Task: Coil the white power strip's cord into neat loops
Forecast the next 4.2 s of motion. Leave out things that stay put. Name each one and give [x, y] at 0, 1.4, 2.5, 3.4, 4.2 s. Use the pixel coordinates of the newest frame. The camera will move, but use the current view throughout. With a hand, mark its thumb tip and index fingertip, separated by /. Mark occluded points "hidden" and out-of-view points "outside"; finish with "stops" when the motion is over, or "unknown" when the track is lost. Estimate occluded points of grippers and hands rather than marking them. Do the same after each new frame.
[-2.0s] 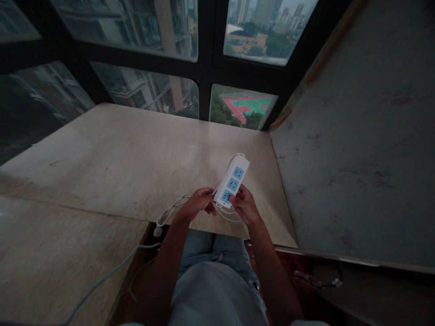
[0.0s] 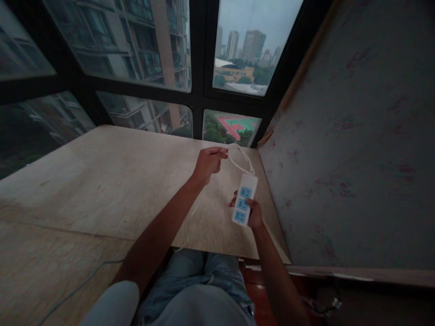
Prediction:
white power strip with cord: [244, 199] [272, 183] [240, 199] [256, 216] [253, 208]
left hand: [229, 151]/[228, 156] [204, 244]/[205, 245] [140, 211]/[142, 205] [153, 157]/[160, 161] unknown
right hand: [246, 200]/[239, 195] [276, 174]/[264, 165] [241, 189]/[234, 191] [253, 207]/[250, 209] [248, 218]/[251, 204]

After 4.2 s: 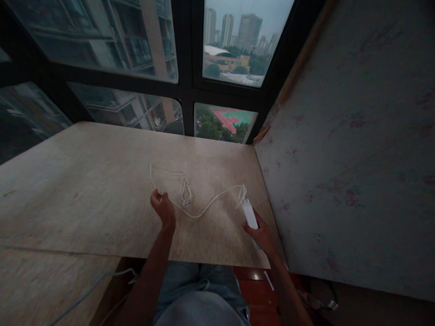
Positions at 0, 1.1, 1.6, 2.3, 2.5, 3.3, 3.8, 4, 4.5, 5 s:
white power strip with cord: [249, 214] [247, 234] [262, 236] [284, 233] [265, 227] [232, 230] [237, 228] [241, 230] [237, 223] [230, 210]
right hand: [244, 225]/[247, 209] [244, 251]/[236, 234] [261, 249]/[256, 228] [282, 229]/[276, 216] [265, 221]/[264, 219] [227, 233]/[232, 216] [231, 230]/[236, 217] [236, 229]/[239, 220] [231, 222]/[234, 214] [225, 208]/[229, 201]

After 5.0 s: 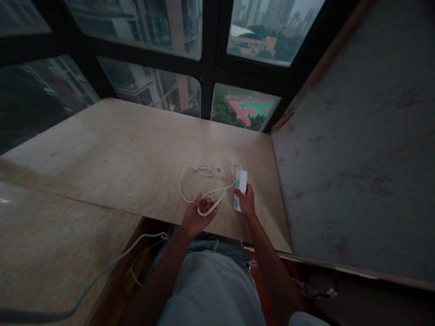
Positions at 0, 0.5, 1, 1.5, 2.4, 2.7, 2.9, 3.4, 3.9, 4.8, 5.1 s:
white power strip with cord: [241, 189] [246, 211] [228, 207] [225, 194] [216, 197] [215, 196] [200, 187] [170, 177] [183, 179] [149, 188] [157, 185]
left hand: [203, 195]/[208, 202] [194, 189]/[198, 180] [210, 198]/[206, 193] [204, 201]/[211, 204] [209, 210]/[202, 198] [208, 205]/[200, 195] [192, 191]/[185, 186] [153, 185]/[152, 184] [166, 194]/[167, 185] [141, 201]/[142, 197] [152, 198]/[151, 193]
right hand: [236, 188]/[240, 183] [239, 214]/[244, 203] [232, 200]/[225, 200] [231, 192]/[227, 190] [220, 201]/[216, 199] [208, 216]/[208, 207] [224, 199]/[223, 197] [247, 182]/[252, 180] [210, 195]/[213, 195] [264, 159]/[267, 161] [262, 157]/[263, 162]

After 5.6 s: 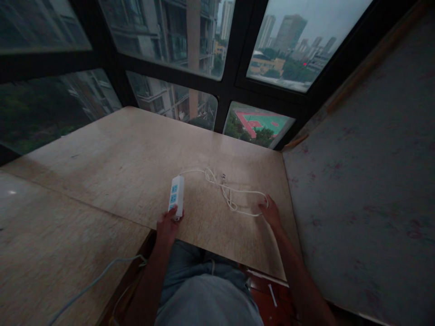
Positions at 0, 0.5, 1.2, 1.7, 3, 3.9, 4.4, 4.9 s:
white power strip with cord: [177, 197] [181, 201] [177, 202] [175, 197] [171, 210] [168, 207] stops
left hand: [177, 207]/[175, 207] [188, 212]/[179, 213] [182, 214]/[170, 215] [185, 206]/[177, 193] [222, 198]/[224, 201] [233, 198]/[216, 176] [239, 198]/[229, 181] [243, 193]/[230, 192]
right hand: [259, 203]/[263, 196] [243, 208]/[250, 196] [228, 211]/[228, 200] [260, 212]/[257, 213] [273, 165]/[263, 167] [246, 197]/[246, 196] [252, 209]/[253, 205] [258, 208]/[259, 201]

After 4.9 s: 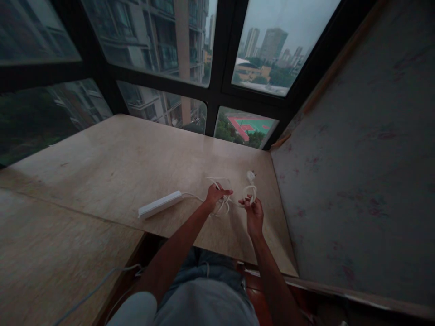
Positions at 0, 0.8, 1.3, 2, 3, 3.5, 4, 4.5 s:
left hand: [233, 191]/[221, 190] [214, 198]/[215, 195] [209, 229]/[204, 224] [209, 190]/[208, 198] [219, 206]/[220, 207] [217, 211]/[220, 214] [209, 216]/[211, 215] [197, 209]/[199, 202]
right hand: [247, 203]/[248, 197] [248, 194]/[247, 190] [245, 190]/[246, 187] [239, 206]/[234, 200] [226, 198]/[227, 203] [222, 199]/[218, 195] [245, 176]/[249, 177] [253, 184]/[254, 183]

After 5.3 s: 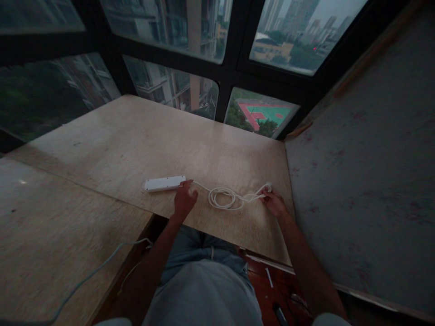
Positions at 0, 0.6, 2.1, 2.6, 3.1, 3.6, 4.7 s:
white power strip with cord: [165, 185] [159, 181] [165, 175] [168, 177] [179, 183] stops
left hand: [196, 190]/[196, 181] [193, 183]/[197, 182] [196, 171]/[196, 170] [195, 177]/[194, 178] [213, 198]/[206, 201] [214, 196]/[210, 181] [181, 180]/[176, 178]
right hand: [263, 192]/[266, 190] [273, 184]/[279, 184] [241, 204]/[239, 192] [238, 201]/[238, 204] [246, 184]/[247, 183] [241, 184]/[239, 186] [253, 190]/[250, 188]

